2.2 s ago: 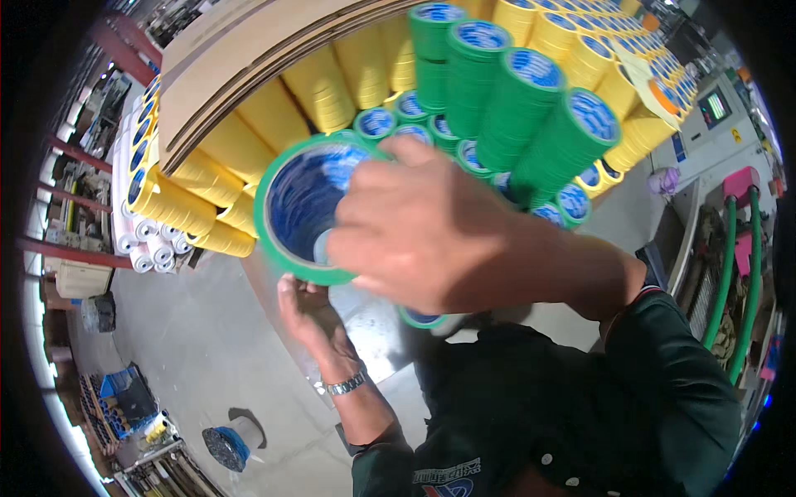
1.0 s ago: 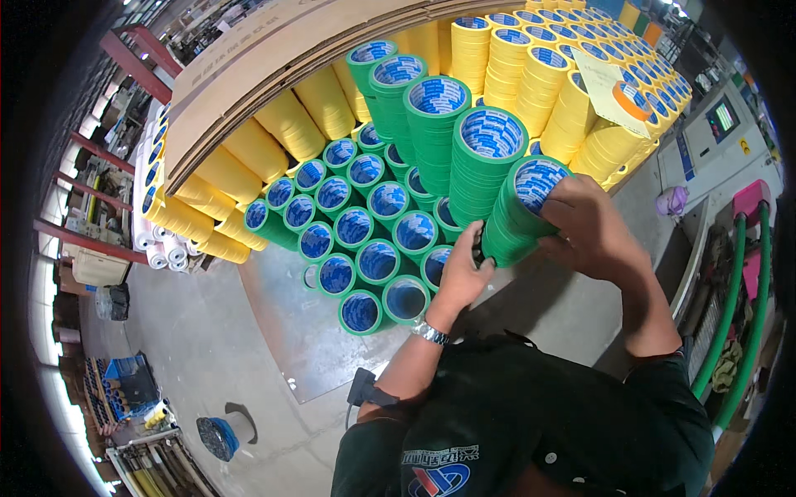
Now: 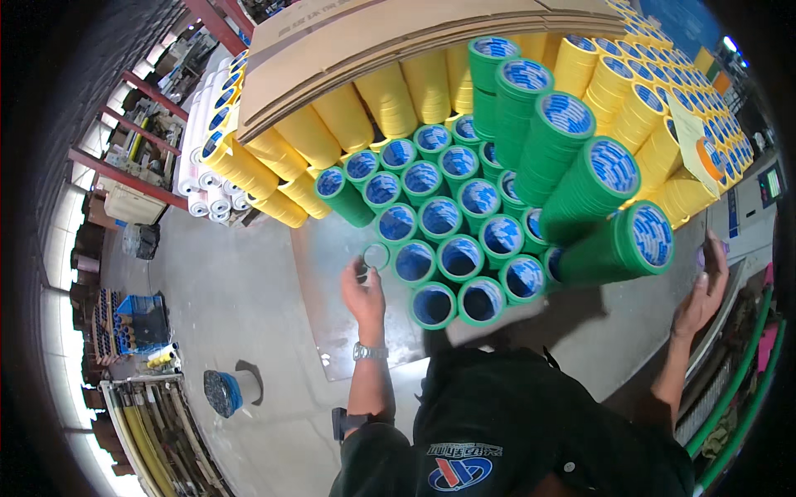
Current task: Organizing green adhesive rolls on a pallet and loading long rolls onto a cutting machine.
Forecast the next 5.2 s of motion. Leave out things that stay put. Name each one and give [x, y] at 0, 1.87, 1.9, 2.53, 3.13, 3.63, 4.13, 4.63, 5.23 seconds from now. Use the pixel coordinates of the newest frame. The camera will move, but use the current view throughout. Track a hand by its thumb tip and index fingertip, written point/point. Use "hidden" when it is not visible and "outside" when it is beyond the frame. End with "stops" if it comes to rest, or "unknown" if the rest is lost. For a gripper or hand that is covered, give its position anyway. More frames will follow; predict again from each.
stack of green tape rolls: [343, 196] [343, 196] [343, 196] [345, 202] [352, 212] [360, 215] [361, 222] [340, 227] [326, 136]
left hand: [376, 271]/[360, 259] [342, 203]/[334, 186] [342, 203]/[329, 183] [367, 223]/[350, 208] [374, 234]/[351, 220] [381, 240]/[353, 227] [375, 249]/[346, 233] [370, 255]/[351, 247] [369, 198]/[347, 170]
right hand: [706, 272]/[715, 237] [533, 421]/[535, 417] [535, 418]/[536, 417] [534, 427]/[541, 424] [526, 422]/[536, 414] [521, 413]/[528, 406] [424, 311]/[417, 278] [343, 249]/[337, 234] [329, 176]/[308, 148]

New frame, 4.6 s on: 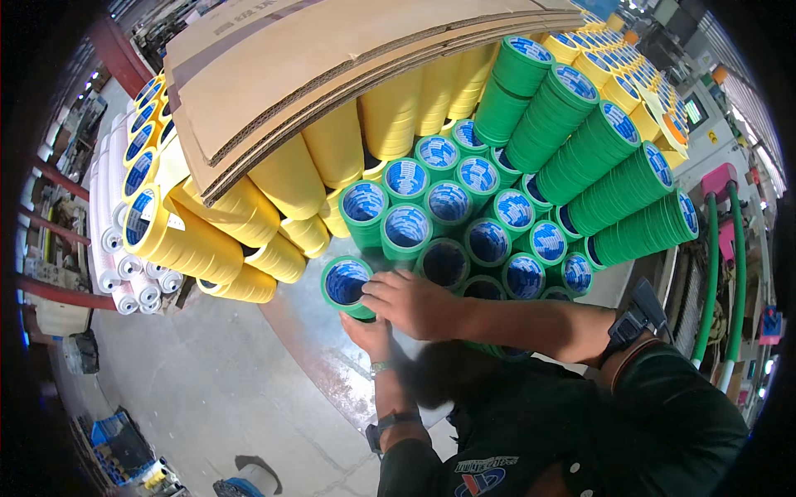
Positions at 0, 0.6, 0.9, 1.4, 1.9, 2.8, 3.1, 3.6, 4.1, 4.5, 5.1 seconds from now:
stack of green tape rolls: [350, 287] [390, 164] [487, 99] [483, 101] [481, 96] [486, 101] [494, 101] [488, 104] [479, 111] [479, 111] hidden
left hand: [379, 305]/[351, 304] [408, 243]/[368, 213] [468, 176]/[440, 131] [476, 172]/[451, 132] [474, 166]/[446, 125] [477, 169]/[446, 126] [480, 170]/[449, 128] [481, 169]/[446, 128] [435, 264]/[399, 239] [622, 355]/[623, 335] [655, 307]/[658, 295]
right hand: [389, 317]/[370, 301] [486, 235]/[464, 191] [536, 129]/[527, 76] [517, 135]/[508, 85] [513, 132]/[507, 82] [510, 93]/[507, 81] [512, 99]/[508, 81] [591, 307]/[588, 280] [584, 361]/[583, 343] [589, 380]/[586, 364] [634, 363]/[636, 354]

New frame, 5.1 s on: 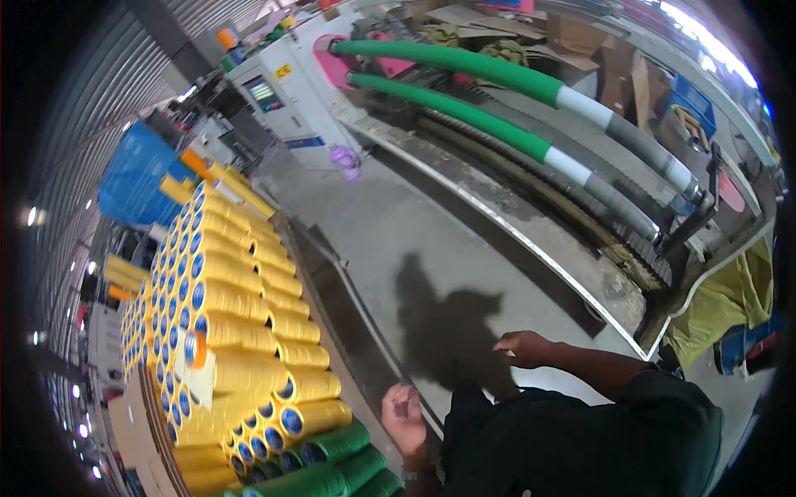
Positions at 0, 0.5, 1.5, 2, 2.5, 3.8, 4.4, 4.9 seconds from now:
left hand: [414, 396]/[400, 384] [376, 261]/[371, 251] [362, 273]/[362, 274] [337, 195]/[337, 198] [354, 175]/[355, 179] [359, 162]/[361, 166] stops
right hand: [506, 361]/[497, 352] [510, 237]/[508, 206] [467, 76]/[467, 51] [436, 70]/[436, 46] stops

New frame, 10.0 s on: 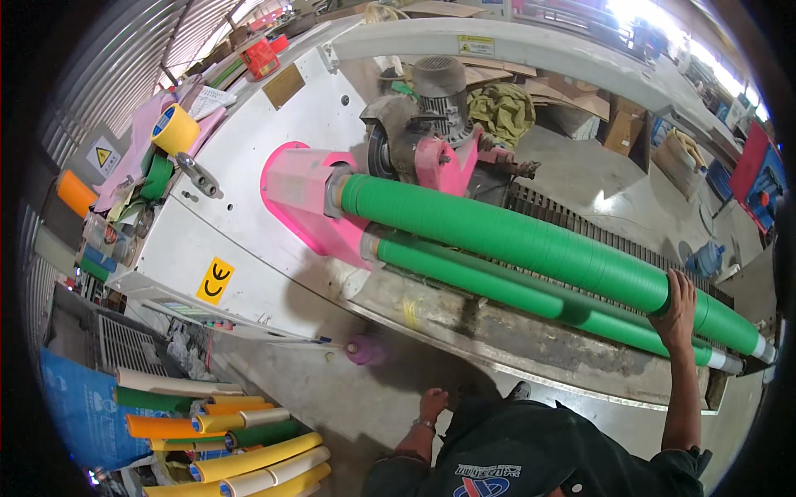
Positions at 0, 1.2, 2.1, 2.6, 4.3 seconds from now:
long green tape roll: [578, 260] [578, 260] [660, 289] [618, 292] [751, 356]
left hand: [442, 391]/[444, 390] [440, 393]/[444, 395] [591, 273]/[595, 248] [564, 265]/[549, 245] [739, 348]/[733, 331]
right hand: [659, 312]/[673, 271] [661, 312]/[673, 271] [660, 415]/[676, 391] [726, 391]/[732, 384] unknown

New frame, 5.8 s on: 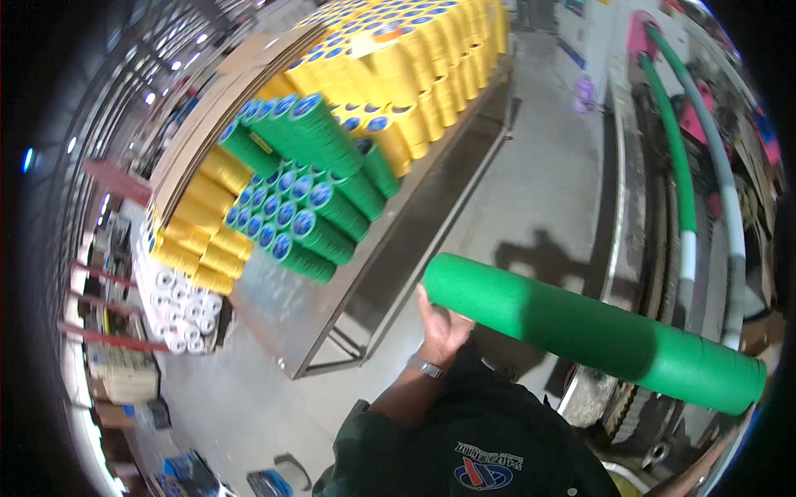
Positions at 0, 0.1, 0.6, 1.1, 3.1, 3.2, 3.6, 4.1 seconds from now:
long green tape roll: [585, 333] [557, 322] [324, 245] [219, 187] hidden hidden hidden hidden
left hand: [418, 284]/[456, 271] [374, 298]/[410, 279] [247, 310]/[255, 290] [275, 289]/[280, 274] [452, 268]/[451, 265] [462, 253]/[459, 253] [532, 199]/[529, 199] [613, 138]/[608, 147]

